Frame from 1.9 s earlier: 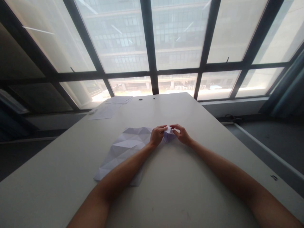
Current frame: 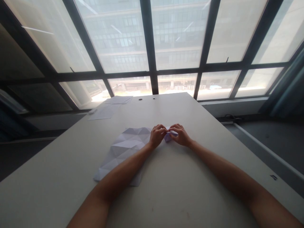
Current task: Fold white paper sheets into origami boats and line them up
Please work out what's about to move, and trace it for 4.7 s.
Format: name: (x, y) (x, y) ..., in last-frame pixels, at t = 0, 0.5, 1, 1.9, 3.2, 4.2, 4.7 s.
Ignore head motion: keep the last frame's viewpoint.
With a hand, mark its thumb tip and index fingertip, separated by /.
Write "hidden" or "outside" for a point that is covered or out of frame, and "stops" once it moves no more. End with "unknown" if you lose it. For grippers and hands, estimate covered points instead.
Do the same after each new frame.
small folded white paper: (169, 135) (172, 130) (175, 128) (169, 132) (171, 133) (171, 134) (171, 135)
left hand: (168, 131)/(169, 132) (167, 129)/(168, 130) (173, 135)/(176, 128) (167, 133)/(167, 131) (171, 138)/(173, 133) stops
right hand: (170, 134)/(168, 132) (178, 128)/(177, 122) (182, 123)/(180, 127) (170, 135)/(167, 136) (174, 131)/(174, 136) (173, 135)/(171, 135) (172, 135)/(171, 135)

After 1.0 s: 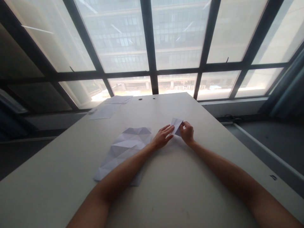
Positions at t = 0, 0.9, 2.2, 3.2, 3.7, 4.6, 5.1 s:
small folded white paper: (175, 128) (170, 132) (171, 133) stops
left hand: (173, 135)/(176, 128) (167, 133)/(167, 131) (171, 138)/(173, 133) (171, 135)/(172, 136) (171, 135)/(174, 135) (170, 136)/(171, 135) (170, 137)/(173, 132)
right hand: (182, 122)/(180, 127) (170, 135)/(168, 136) (174, 131)/(174, 136) (173, 135)/(171, 135) (172, 135)/(171, 134) (174, 135)/(172, 136) (173, 134)/(170, 129)

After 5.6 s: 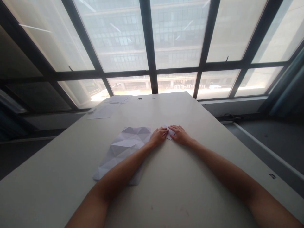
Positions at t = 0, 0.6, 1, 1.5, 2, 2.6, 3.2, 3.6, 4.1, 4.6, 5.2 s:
left hand: (167, 134)/(170, 132) (172, 140)/(173, 131) (170, 138)/(173, 131) (168, 136)/(173, 132) (171, 142)/(172, 133) (172, 143)/(173, 131) (171, 138)/(172, 138) (168, 139)/(174, 138) (172, 138)/(174, 131) (169, 135)/(171, 129) (169, 137)/(173, 129)
right hand: (171, 135)/(168, 128) (172, 134)/(168, 129) (171, 135)/(167, 128) (174, 133)/(167, 129) (173, 135)/(168, 129) (170, 138)/(169, 125) (173, 132)/(171, 127) (175, 130)/(172, 129) (172, 135)/(171, 128) stops

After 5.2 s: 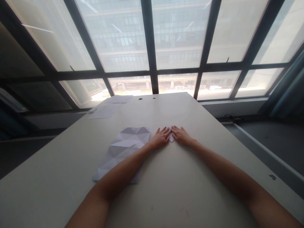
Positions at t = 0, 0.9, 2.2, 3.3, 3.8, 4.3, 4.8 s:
left hand: (169, 138)/(173, 130) (170, 138)/(169, 129) (172, 140)/(174, 132) (172, 138)/(171, 130) (171, 138)/(170, 129) (171, 136)/(168, 128) (164, 133)/(167, 129)

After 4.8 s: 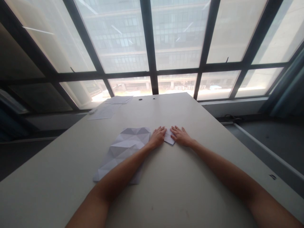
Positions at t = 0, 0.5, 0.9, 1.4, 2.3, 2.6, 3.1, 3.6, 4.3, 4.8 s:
left hand: (165, 133)/(167, 130) (170, 138)/(173, 132) (173, 143)/(173, 131) (173, 144)/(173, 131) (168, 133)/(169, 134) (165, 130)/(168, 130) (164, 132)/(167, 124) (172, 139)/(174, 130) (168, 137)/(168, 129) (168, 136)/(167, 129)
right hand: (171, 136)/(170, 129) (173, 134)/(172, 128) (178, 130)/(180, 125) (178, 128)/(176, 125) (177, 127)/(174, 129) (173, 130)/(171, 127) (177, 130)/(176, 126) (171, 134)/(167, 129) (172, 134)/(172, 127) unknown

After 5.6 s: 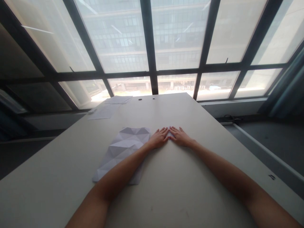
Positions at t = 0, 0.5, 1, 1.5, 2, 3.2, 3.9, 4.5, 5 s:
right hand: (169, 137)/(168, 129) (170, 135)/(170, 128) (173, 133)/(171, 132) (173, 131)/(174, 135) (171, 133)/(167, 131) (173, 133)/(170, 132) (172, 133)/(172, 133) (175, 132)/(175, 134) (176, 132)/(177, 133)

